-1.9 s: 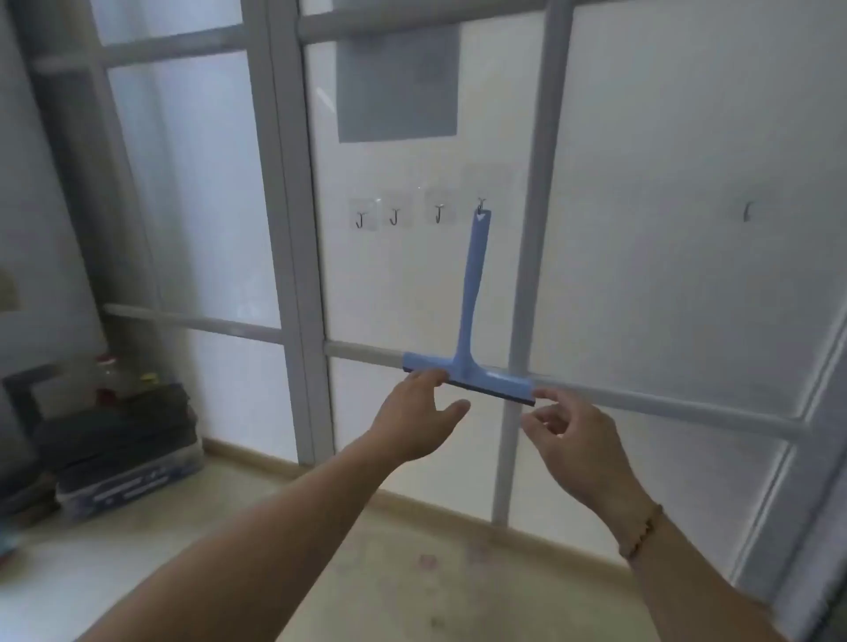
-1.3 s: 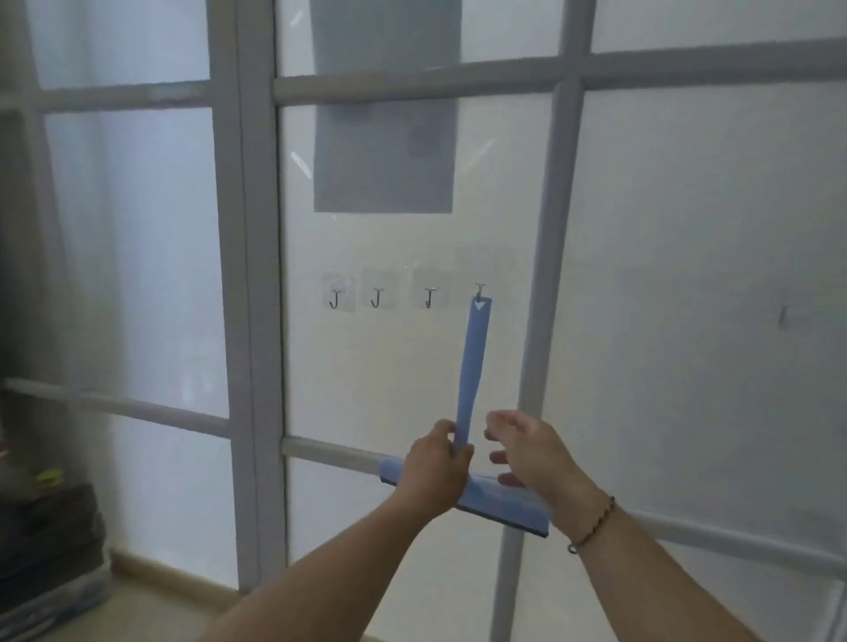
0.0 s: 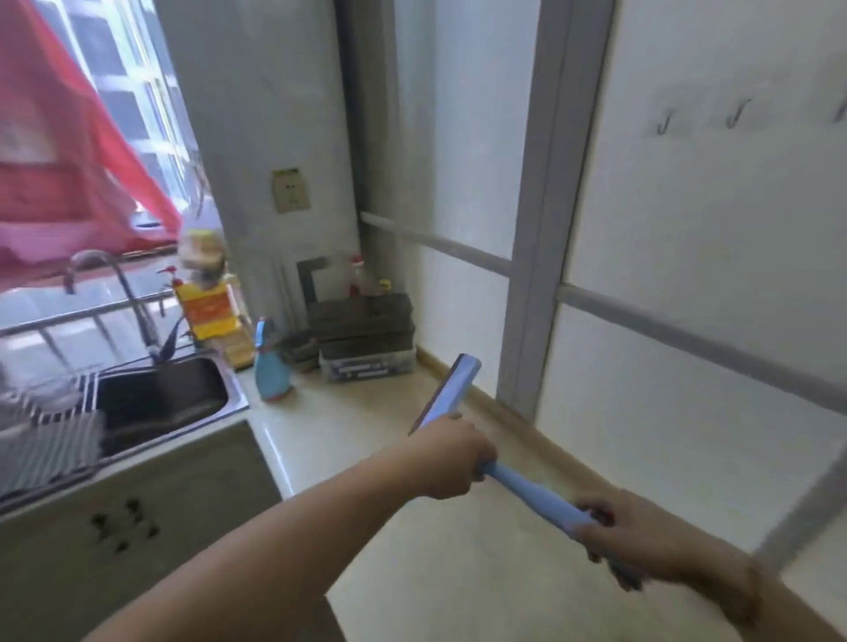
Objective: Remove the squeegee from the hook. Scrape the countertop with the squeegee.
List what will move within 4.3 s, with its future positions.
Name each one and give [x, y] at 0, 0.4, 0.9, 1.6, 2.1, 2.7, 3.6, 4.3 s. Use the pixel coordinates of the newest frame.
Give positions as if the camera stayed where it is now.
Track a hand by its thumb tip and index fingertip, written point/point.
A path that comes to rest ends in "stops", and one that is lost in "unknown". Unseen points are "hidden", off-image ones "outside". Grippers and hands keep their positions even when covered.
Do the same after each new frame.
blue squeegee: [490, 466] [157, 500] hidden hidden hidden hidden hidden hidden
left hand: [475, 465]/[476, 466] [176, 519]/[220, 518] outside unknown
right hand: [565, 522]/[578, 531] [217, 601]/[214, 612] outside unknown

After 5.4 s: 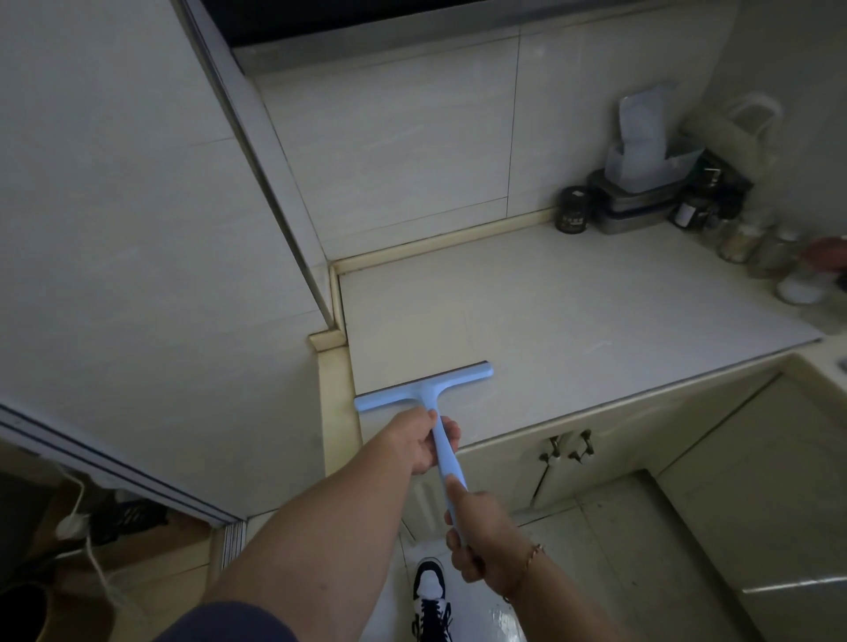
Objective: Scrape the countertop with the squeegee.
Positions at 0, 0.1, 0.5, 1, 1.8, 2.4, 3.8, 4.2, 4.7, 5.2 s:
blue squeegee: [437, 422] [438, 432] [440, 438] [445, 336] [484, 239] [487, 262] [562, 354] [573, 370] [586, 378] [601, 315]
left hand: [433, 417]/[448, 427] [435, 424]/[451, 436] [438, 431]/[454, 442] [447, 336]/[467, 348] [504, 273]/[514, 270] [505, 289]/[516, 292] [597, 400]/[610, 406] [613, 423]/[628, 435] [630, 433]/[653, 443] [609, 317]/[611, 332]
right hand: [453, 476]/[455, 518] [453, 487]/[456, 532] [454, 495]/[450, 545] [459, 385]/[458, 414] [488, 249]/[500, 271] [485, 271]/[494, 290] [562, 361]/[581, 391] [577, 378]/[599, 407] [587, 379]/[600, 414] [641, 351]/[651, 369]

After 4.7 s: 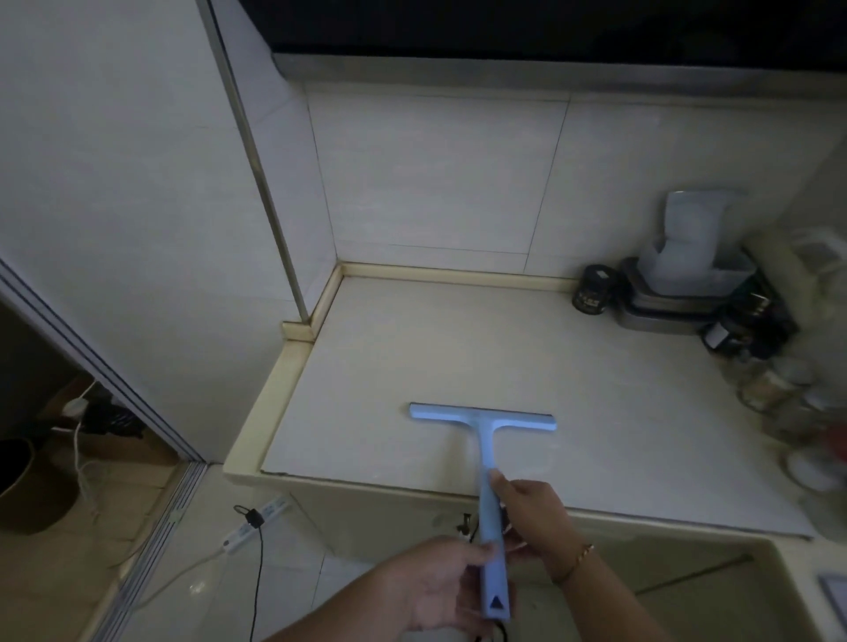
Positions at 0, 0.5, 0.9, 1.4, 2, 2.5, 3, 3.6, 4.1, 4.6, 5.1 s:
blue squeegee: [487, 466] [526, 407] [558, 311] [544, 302] [540, 329] [552, 387] [559, 443] [558, 462] [587, 444] [664, 354] [659, 379]
left hand: [501, 544]/[519, 566] [536, 413]/[537, 429] [554, 307]/[564, 309] [539, 295]/[550, 303] [539, 326]/[550, 333] [549, 383]/[564, 392] [557, 434]/[573, 452] [559, 453]/[576, 475] [581, 433]/[600, 451] [653, 346]/[667, 355] [653, 380]/[673, 393]
right hand: [489, 468]/[488, 510] [541, 462]/[539, 486] [567, 344]/[558, 354] [552, 328]/[545, 338] [543, 369]/[536, 385] [560, 441]/[550, 463] [568, 512]/[558, 541] [565, 537]/[557, 573] [601, 524]/[603, 575] [694, 395]/[680, 420] [680, 440]/[678, 461]

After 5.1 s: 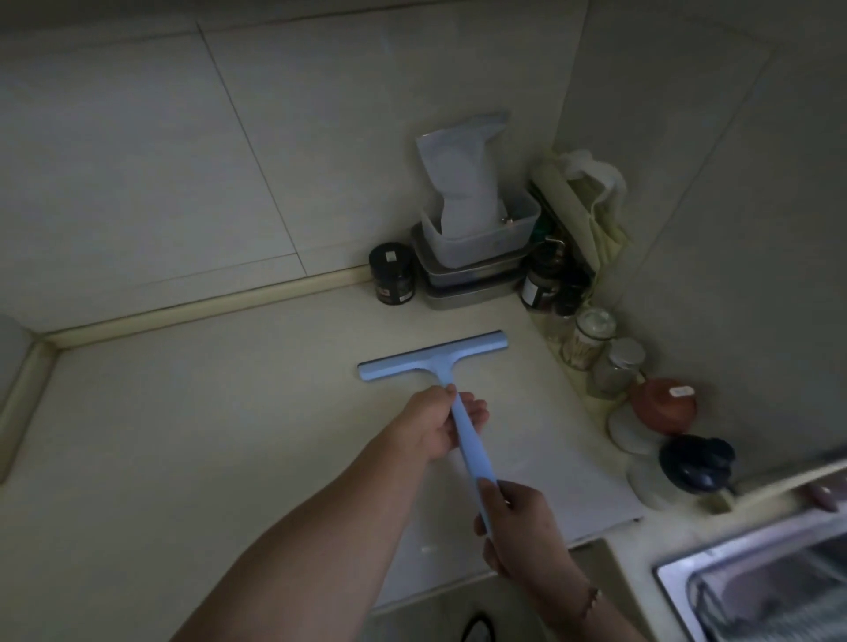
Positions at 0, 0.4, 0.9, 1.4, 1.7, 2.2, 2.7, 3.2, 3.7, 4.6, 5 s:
blue squeegee: [454, 396] [477, 516] [489, 578] [497, 442] [488, 355] [495, 381] [523, 507] [550, 578] [525, 409] [518, 417] [557, 516]
left hand: [456, 390]/[476, 405] [479, 496]/[506, 518] [489, 546]/[518, 579] [497, 426]/[516, 443] [485, 345]/[497, 356] [493, 374]/[507, 384] [520, 488]/[537, 508] [552, 555]/[573, 581] [522, 389]/[536, 402] [517, 413]/[534, 426] [558, 509]/[578, 524]
right hand: [483, 477]/[479, 514] outside outside [547, 559]/[546, 630] [522, 412]/[514, 445] [530, 449]/[532, 493] [571, 622]/outside outside [564, 487]/[557, 542] [564, 501]/[575, 557] [620, 640]/outside

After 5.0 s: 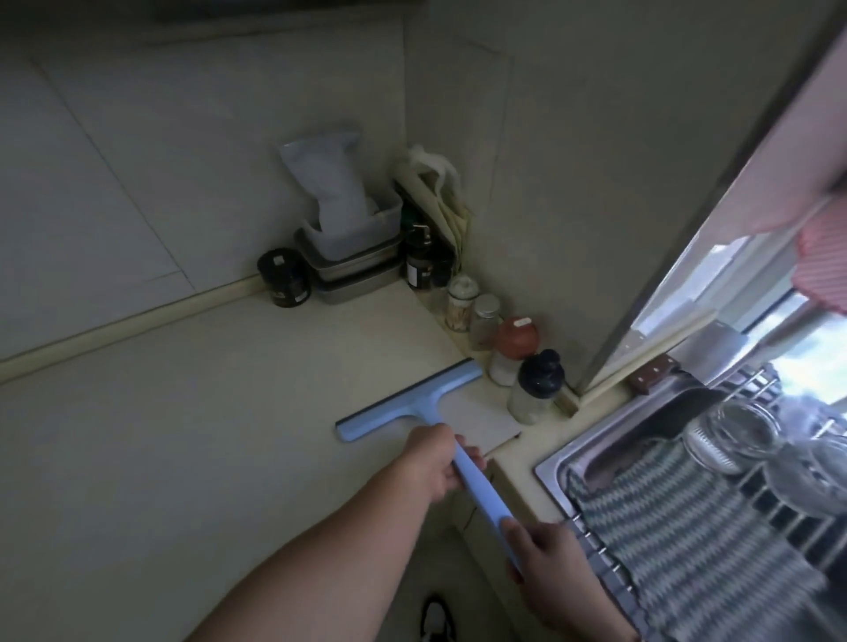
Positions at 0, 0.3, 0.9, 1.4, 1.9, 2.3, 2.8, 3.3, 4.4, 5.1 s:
blue squeegee: [445, 438] [469, 471] [185, 437] outside outside outside outside outside [86, 366] [140, 462]
left hand: [449, 436]/[464, 443] [472, 470]/[489, 476] [176, 491]/[188, 509] outside outside outside outside outside [99, 405]/[115, 417] [170, 529]/[175, 548]
right hand: [501, 514]/[521, 579] [527, 570]/[535, 628] [178, 507]/[201, 532] outside outside outside outside outside [106, 367]/[99, 391] [160, 473]/[171, 481]

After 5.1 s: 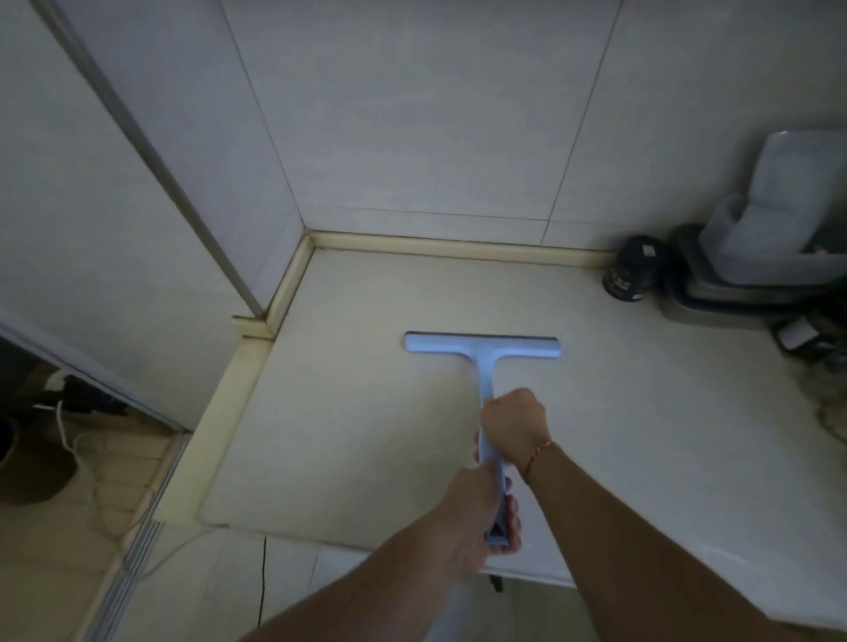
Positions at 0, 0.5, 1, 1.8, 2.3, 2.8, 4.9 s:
blue squeegee: [486, 389] [488, 509] [490, 556] [540, 295] [557, 369] [619, 546] hidden
left hand: [495, 466]/[509, 492] [487, 614]/outside outside [549, 350]/[562, 361] [574, 440]/[590, 464] outside unknown
right hand: [491, 407]/[489, 415] [488, 517]/[494, 537] [494, 561]/[489, 617] [542, 297]/[536, 328] [558, 382]/[551, 397] [610, 553]/[607, 574] unknown

